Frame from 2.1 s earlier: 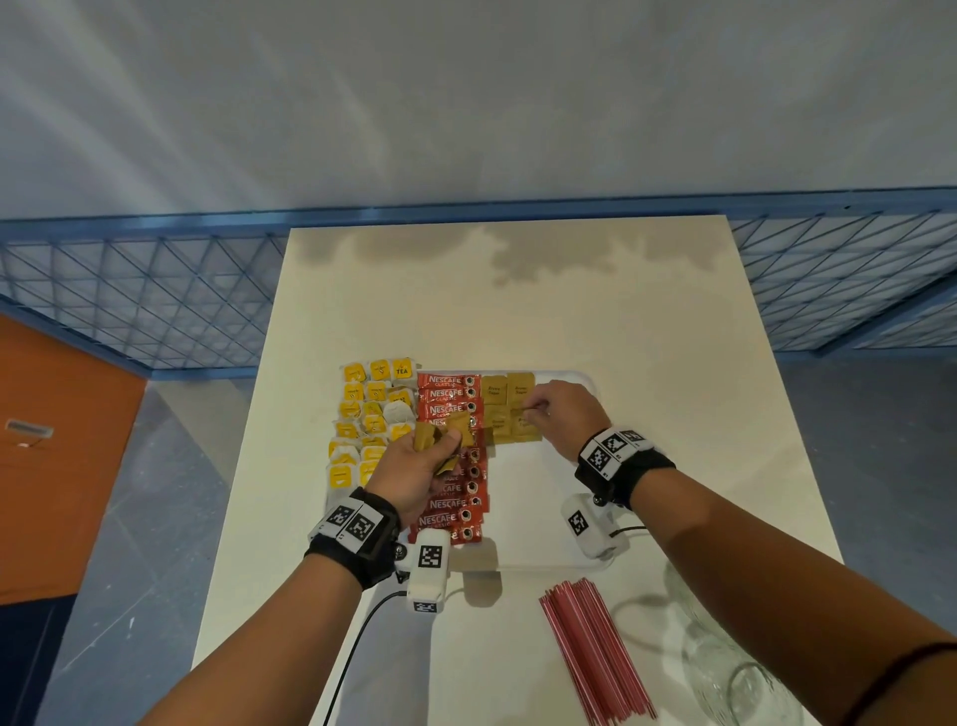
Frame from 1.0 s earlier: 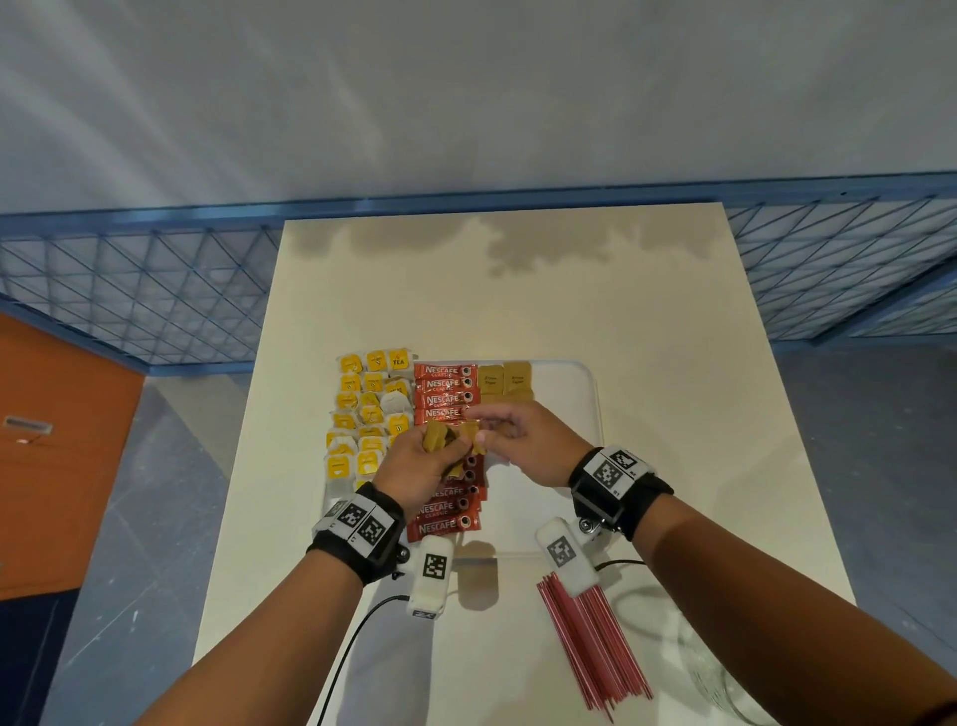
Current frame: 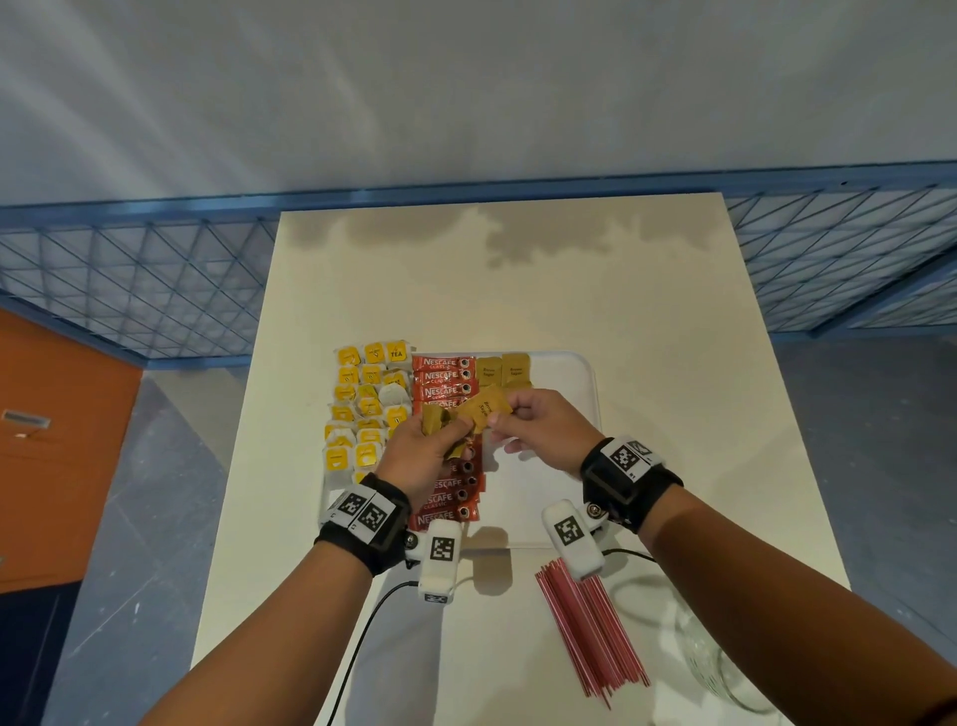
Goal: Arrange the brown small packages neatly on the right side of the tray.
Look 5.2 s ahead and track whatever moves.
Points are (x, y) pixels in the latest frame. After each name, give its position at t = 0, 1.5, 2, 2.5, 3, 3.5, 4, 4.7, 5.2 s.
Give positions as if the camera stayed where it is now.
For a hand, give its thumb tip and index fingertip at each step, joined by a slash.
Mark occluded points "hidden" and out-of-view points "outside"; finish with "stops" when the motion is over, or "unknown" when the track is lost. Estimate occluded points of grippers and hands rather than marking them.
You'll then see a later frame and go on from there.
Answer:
stack of brown packets: (441, 422) (439, 448) (444, 445) (443, 429) (438, 430) (438, 424) (434, 446) (460, 453) (459, 455)
brown packet: (487, 407) hidden hidden hidden hidden (497, 440) stops
brown packet: hidden hidden hidden (477, 425) (473, 439) (502, 417) (525, 433) hidden hidden
left hand: (467, 418)/(467, 425) (436, 419)/(455, 419) (438, 422)/(452, 419) (467, 426)/(468, 425) (466, 431)/(467, 416) (462, 411)/(465, 421) (422, 417)/(461, 424) (458, 439)/(470, 432) (458, 437)/(464, 427)
right hand: (492, 418)/(492, 421) (471, 445)/(455, 442) (475, 433)/(466, 434) (485, 426)/(484, 430) (484, 439)/(481, 432) (515, 409)/(512, 410) (535, 428)/(540, 442) (476, 439)/(486, 454) (478, 461)/(487, 440)

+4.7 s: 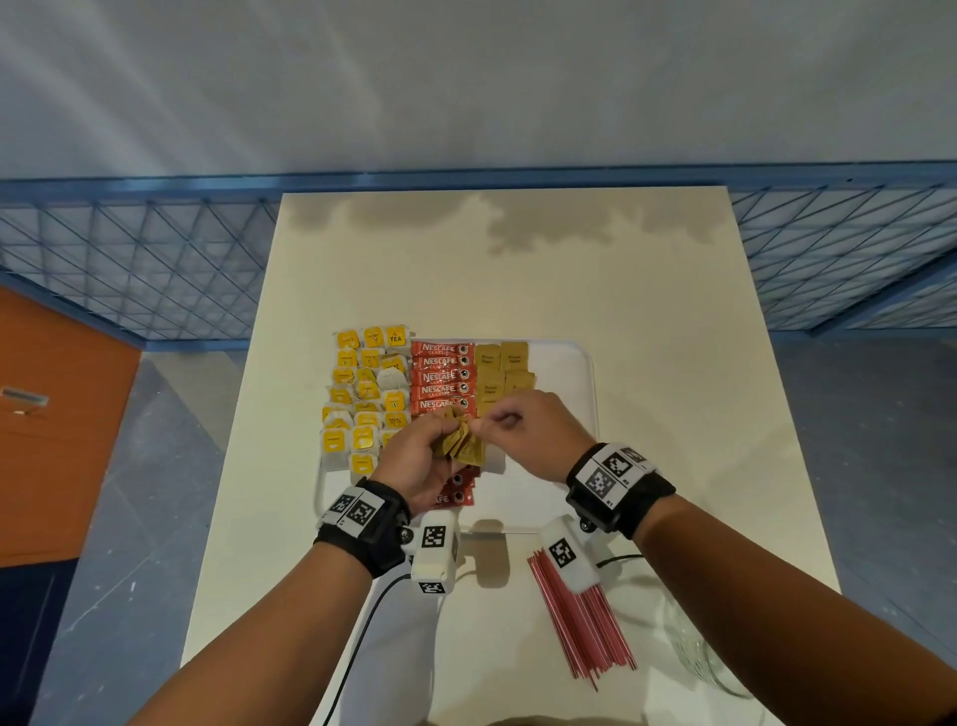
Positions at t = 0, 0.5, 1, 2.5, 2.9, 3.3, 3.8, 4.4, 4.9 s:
stack of brown packets: (456, 437) (455, 439) (445, 431) (445, 456) (452, 452) (436, 446) (443, 452) (448, 462) (461, 453)
brown packet: hidden (476, 437) (480, 417) (493, 459) stops
brown packet: hidden hidden hidden hidden hidden (479, 452) (487, 481) (521, 450) (518, 451)
left hand: (455, 424)/(467, 416) (455, 421)/(462, 411) (467, 435)/(449, 431) (465, 470)/(463, 447) (465, 455)/(467, 444) (465, 442)/(457, 447) (477, 457)/(455, 461) (457, 430)/(463, 444) (463, 450)/(471, 448)
right hand: (472, 423)/(482, 438) (474, 445)/(483, 425) (490, 429)/(491, 428) (483, 441)/(490, 450) (485, 455)/(478, 460) (497, 452)/(489, 452) (500, 473)/(493, 473) (527, 441)/(533, 444) (516, 434)/(529, 429)

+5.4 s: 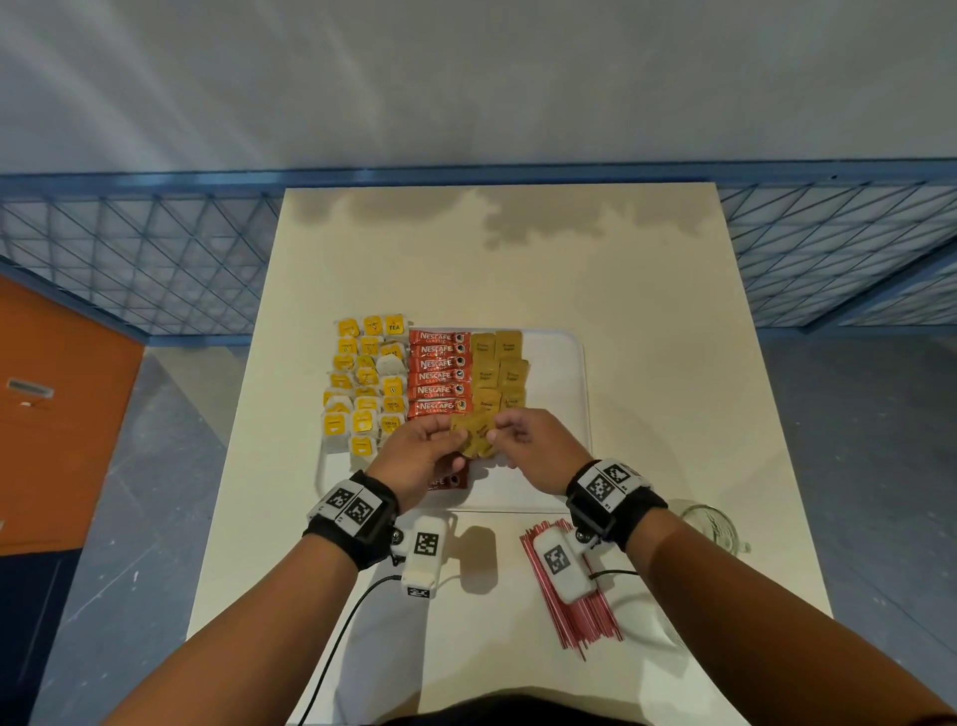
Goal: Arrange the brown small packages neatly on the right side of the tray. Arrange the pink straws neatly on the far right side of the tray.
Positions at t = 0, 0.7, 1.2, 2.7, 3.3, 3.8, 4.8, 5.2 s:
stack of brown packets: (464, 434) (437, 443) (451, 445) (508, 467) stops
brown packet: (481, 428) (483, 469) stops
large bundle of pink straws: (574, 597) (574, 597) (574, 597) (574, 597) (574, 597) (574, 598) (538, 599) (530, 588)
left hand: (465, 436)/(473, 428) (442, 447)/(442, 436) (437, 453)/(446, 445) (486, 470)/(487, 466) (529, 534)/(535, 510) (549, 593)/(585, 538) (518, 576)/(511, 561) (516, 574)/(510, 553)
right hand: (491, 434)/(486, 439) (490, 469)/(494, 484) (489, 447)/(507, 475) (522, 462)/(534, 483) (552, 532)/(569, 517) (551, 616)/(587, 578) (560, 588)/(554, 577) (546, 564)/(539, 549)

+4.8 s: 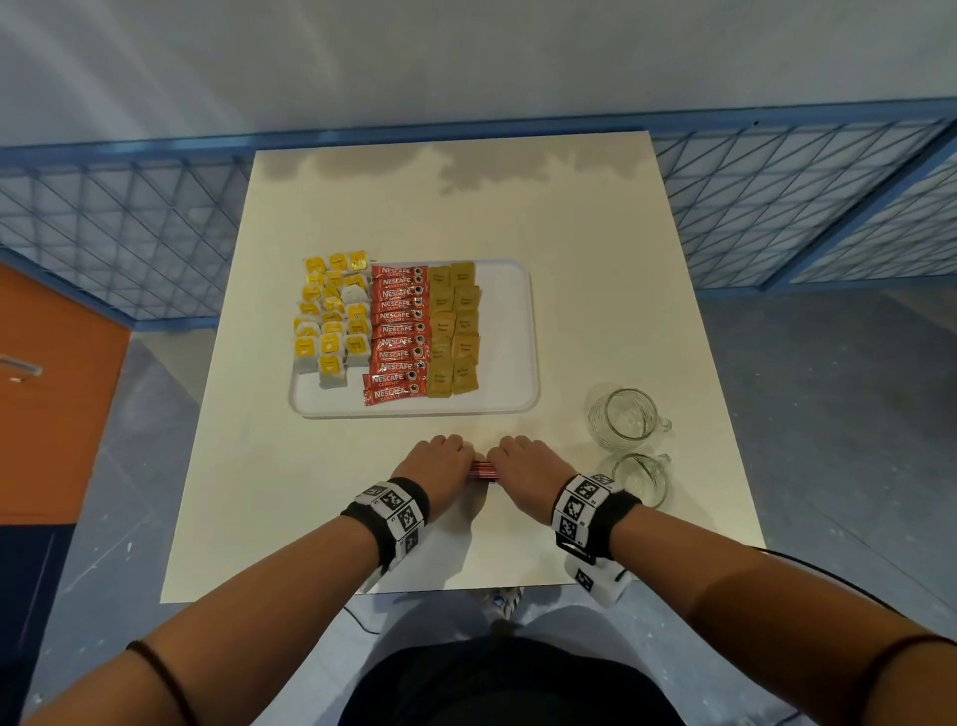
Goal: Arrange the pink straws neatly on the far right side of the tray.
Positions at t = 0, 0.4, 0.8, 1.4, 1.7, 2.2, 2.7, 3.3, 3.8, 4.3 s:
large bundle of pink straws: (483, 469) (474, 455) (464, 424) (462, 400) (455, 383) (454, 368) (454, 384) (446, 344) (457, 357) (493, 310)
left hand: (471, 466)/(467, 457) (468, 461)/(464, 445) (458, 435)/(454, 437) (482, 417)/(465, 429) (470, 406)/(446, 419) (469, 392)/(448, 411) (460, 402)/(456, 398) (441, 305)/(436, 303) (463, 328)/(460, 340) (454, 301)/(450, 298)
right hand: (508, 470)/(504, 465) (494, 448)/(488, 439) (481, 424)/(473, 424) (456, 351)/(480, 377) (452, 333)/(457, 359) (455, 323)/(447, 354) (453, 398)/(468, 392) (443, 371)/(454, 383) (437, 368)/(451, 377) (478, 318)/(497, 327)

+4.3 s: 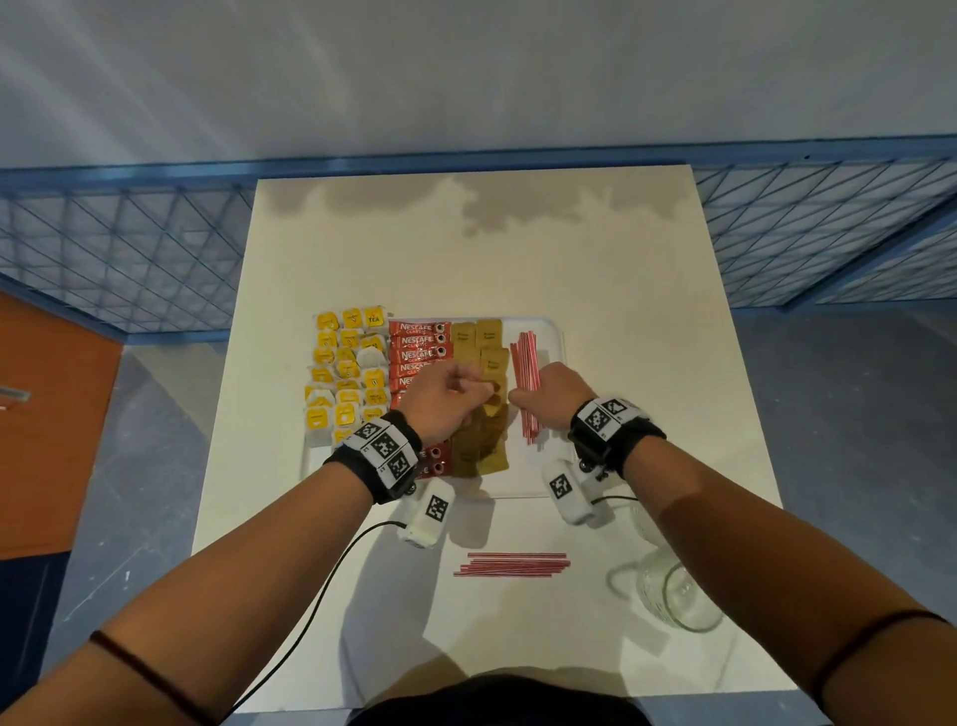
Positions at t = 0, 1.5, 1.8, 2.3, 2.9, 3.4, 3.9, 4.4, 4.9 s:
small bundle of pink straws: (513, 564) (513, 564) (513, 564) (511, 564) (515, 564) (515, 558) (512, 535) (517, 497) (516, 421)
left hand: (487, 383)/(481, 376) (478, 417)/(478, 411) (485, 467)/(484, 451) (502, 574)/(499, 555) (507, 566)/(494, 580) (511, 565)/(497, 558) (501, 550)/(491, 558) (515, 500)/(498, 532) (503, 428)/(508, 465)
right hand: (510, 393)/(532, 405) (541, 403)/(549, 401) (539, 413)/(552, 416) (525, 571)/(533, 543) (537, 558)/(541, 551) (540, 552)/(540, 550) (527, 536)/(532, 538) (515, 466)/(533, 495) (513, 425)/(522, 450)

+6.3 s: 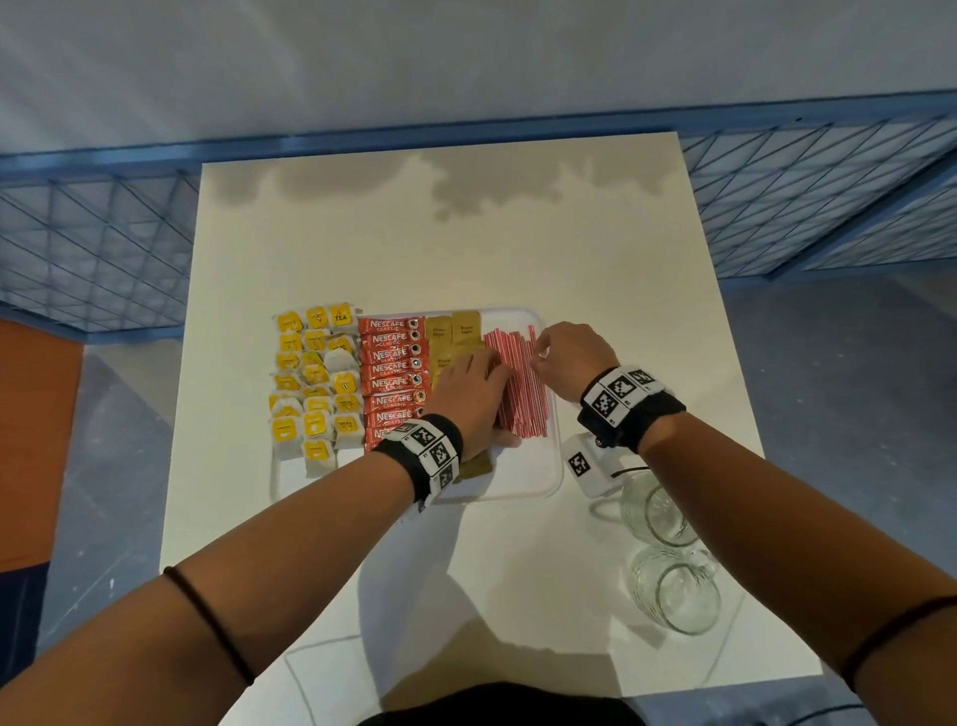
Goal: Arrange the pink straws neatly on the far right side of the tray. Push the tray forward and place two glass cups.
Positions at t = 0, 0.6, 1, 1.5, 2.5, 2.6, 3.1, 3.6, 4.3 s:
large bundle of pink straws: (519, 383) (517, 378) (517, 370) (513, 367) (517, 360) (517, 359) (511, 359) (508, 357) (519, 368)
left hand: (521, 442)/(507, 369) (509, 432)/(508, 366) (510, 418)/(510, 356) (507, 422)/(507, 364) (509, 408)/(516, 363) (506, 402)/(517, 360) (474, 396)/(499, 357) (478, 393)/(496, 359) (428, 456)/(429, 434)
right hand: (535, 357)/(546, 362) (535, 445)/(526, 382) (531, 418)/(524, 363) (512, 424)/(526, 374) (540, 411)/(546, 371) (538, 407)/(547, 368) (525, 382)/(519, 367) (513, 389)/(510, 367) (542, 436)/(551, 406)

